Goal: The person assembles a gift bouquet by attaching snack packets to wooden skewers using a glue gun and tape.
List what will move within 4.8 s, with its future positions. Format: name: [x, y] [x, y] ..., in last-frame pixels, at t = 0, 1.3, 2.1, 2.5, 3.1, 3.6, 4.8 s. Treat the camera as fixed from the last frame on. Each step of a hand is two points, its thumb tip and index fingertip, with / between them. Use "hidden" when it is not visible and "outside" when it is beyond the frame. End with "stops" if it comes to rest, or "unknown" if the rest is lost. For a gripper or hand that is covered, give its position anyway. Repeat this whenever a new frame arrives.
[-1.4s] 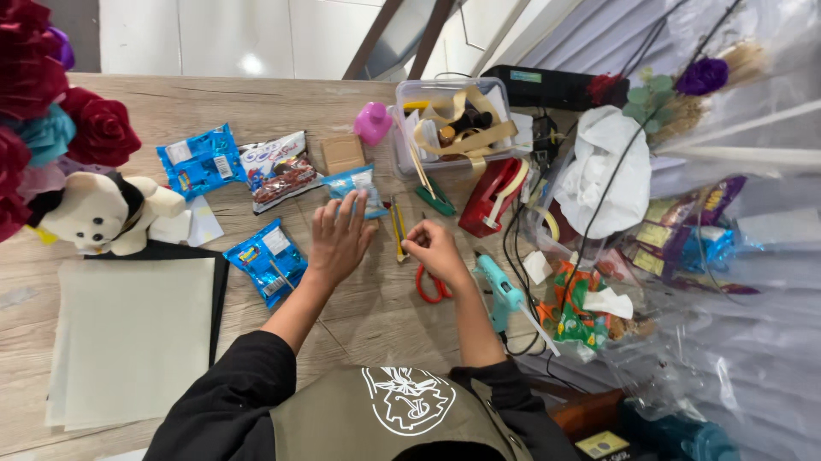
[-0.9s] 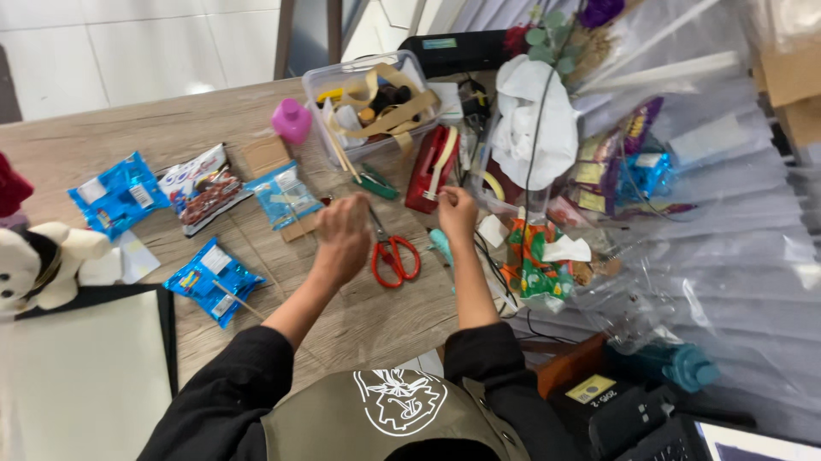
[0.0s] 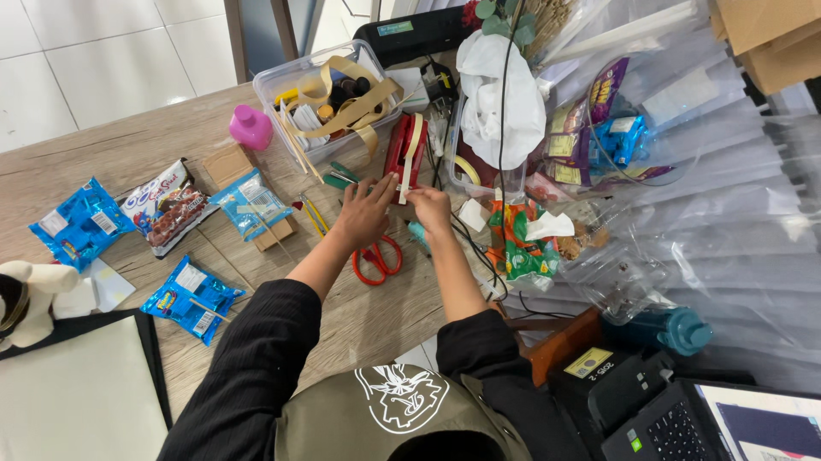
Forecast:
strip of tape: [404, 192] [406, 184] [265, 314] [197, 332] [181, 313] stops
left hand: [381, 221]/[396, 178] [380, 217]/[400, 190] [260, 313]/[260, 313] [188, 335]/[190, 340] [173, 316]/[172, 326] [174, 315]/[172, 324] [180, 313]/[173, 324]
right hand: [402, 193]/[406, 193] [413, 200]/[417, 205] [272, 323]/[265, 311] [208, 330]/[203, 318] [192, 310]/[195, 295] stops

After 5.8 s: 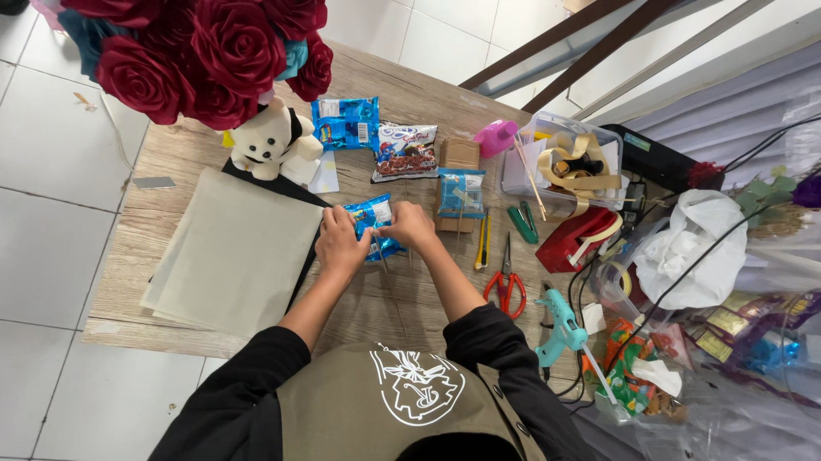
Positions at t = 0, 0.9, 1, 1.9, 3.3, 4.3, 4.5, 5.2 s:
blue snack packet on a skewer: [373, 227] [373, 226] [374, 226] [428, 152] [427, 164] stops
blue snack packet: [345, 124] [345, 124] [345, 124] [345, 124] [390, 242] [369, 245] stops
wooden skewer: hidden hidden hidden hidden hidden hidden [551, 213] [598, 245]
strip of tape: [375, 232] [376, 233] [375, 233] hidden [427, 174] stops
left hand: [370, 231]/[351, 225] [364, 230]/[350, 223] [364, 230]/[352, 224] [417, 197]/[430, 168] [386, 247]/[373, 222] [485, 253]/[481, 235] [542, 210]/[529, 200] [574, 244]/[601, 225]
right hand: [380, 233]/[393, 228] [381, 236]/[394, 219] [383, 237]/[393, 220] [435, 192]/[436, 170] [401, 309]/[400, 290] [487, 292]/[487, 290] [551, 241]/[560, 237] [601, 263]/[620, 258]

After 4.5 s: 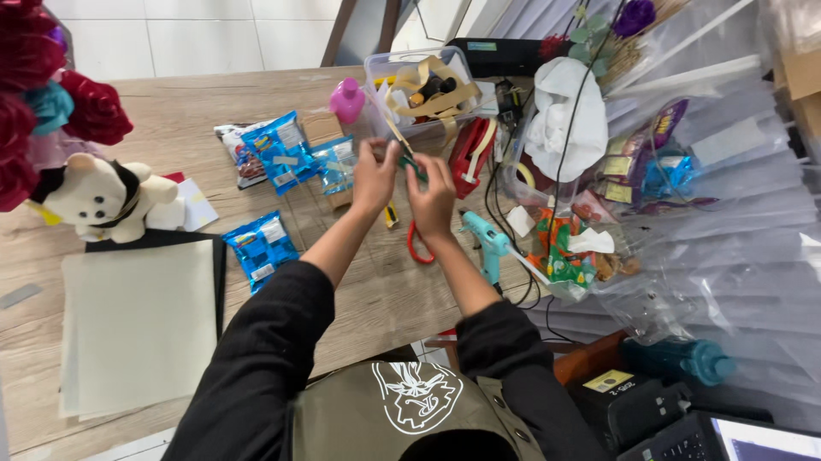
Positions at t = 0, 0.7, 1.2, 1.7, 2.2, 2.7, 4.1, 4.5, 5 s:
wooden skewer: [402, 141] [438, 147] [482, 253] [450, 267] [440, 263] [429, 256] stops
teal glue gun: [489, 241] [489, 241] [489, 241] [485, 242] [487, 248] [493, 257] stops
left hand: [396, 143]/[385, 140] [422, 157]/[432, 128] [473, 255]/[478, 250] [446, 268]/[450, 267] [439, 264]/[442, 266] [429, 257]/[429, 261] stops
right hand: [409, 166]/[413, 158] [448, 162]/[458, 149] [523, 248]/[513, 244] [482, 278]/[512, 260] [482, 263]/[481, 259] [490, 271]/[502, 272] [489, 264]/[503, 272] [488, 265]/[502, 270] [493, 261]/[508, 270]

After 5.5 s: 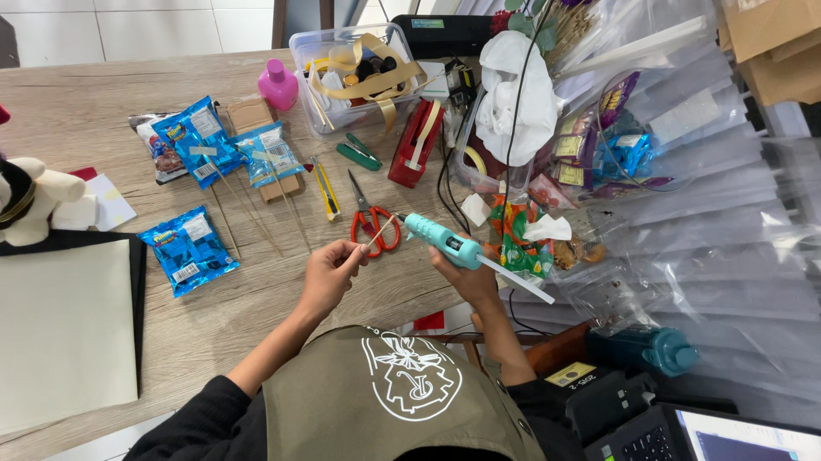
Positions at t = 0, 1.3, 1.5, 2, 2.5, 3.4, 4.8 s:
wooden skewer: [367, 246] [367, 246] [367, 246] [368, 245] [368, 245] [367, 245] [274, 283]
teal glue gun: [445, 241] [441, 244] [439, 248] [437, 249] [437, 248] [435, 248] [437, 225]
left hand: [364, 248]/[365, 255] [365, 249]/[366, 254] [365, 249]/[367, 255] [365, 247]/[367, 253] [365, 246]/[367, 252] [363, 247]/[365, 254] [273, 269]/[272, 263]
right hand: [426, 252]/[445, 259] [423, 256]/[442, 262] [423, 257]/[441, 264] [421, 261]/[440, 265] [423, 258]/[442, 265] [422, 259]/[439, 264] [300, 296]/[298, 289]

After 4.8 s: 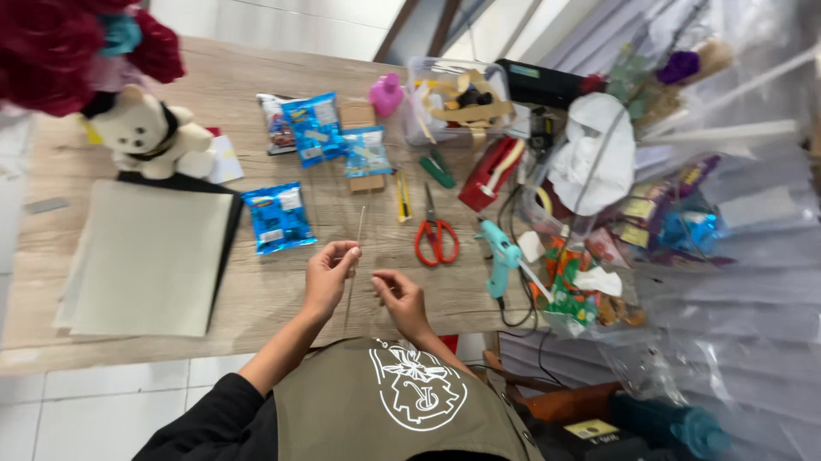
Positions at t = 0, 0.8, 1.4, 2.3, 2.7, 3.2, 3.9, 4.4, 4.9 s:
wooden skewer: [354, 264] [299, 251] [296, 256] [295, 256] [298, 257] [298, 259] [300, 261] [294, 259] [287, 240]
left hand: [357, 251]/[356, 245] [280, 268]/[263, 231] [284, 260]/[266, 224] [280, 259]/[264, 221] [283, 258]/[265, 222] [281, 258]/[278, 227] stops
right hand: [375, 281]/[374, 274] [294, 260]/[292, 258] [291, 257]/[288, 255] [291, 257]/[290, 256] [293, 257]/[292, 258] [293, 257]/[292, 259] [295, 257]/[294, 260] [289, 256]/[293, 246] [288, 262]/[283, 247]

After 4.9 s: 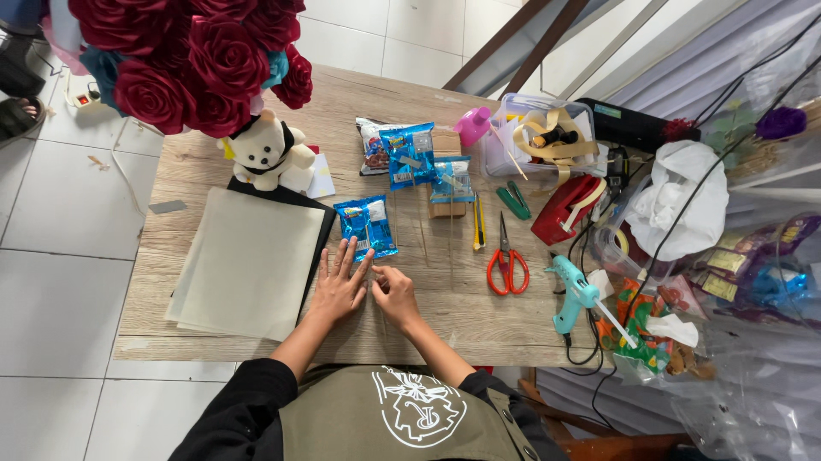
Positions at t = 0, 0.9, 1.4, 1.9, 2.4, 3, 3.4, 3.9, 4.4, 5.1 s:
left hand: [368, 282]/[375, 252] [368, 287]/[373, 254] [367, 289]/[373, 255] [369, 287]/[375, 257] [443, 266]/[462, 235] [547, 247]/[574, 224] [548, 240]/[578, 222] [559, 238]/[583, 223] [542, 242]/[577, 232] [544, 241]/[574, 233]
right hand: [374, 283]/[371, 269] [373, 286]/[369, 273] [374, 300]/[371, 273] [376, 312]/[370, 277] [481, 248]/[478, 245] [573, 234]/[569, 233] [575, 225]/[573, 228] [560, 242]/[557, 240] [570, 243]/[563, 244] [568, 241]/[570, 240]

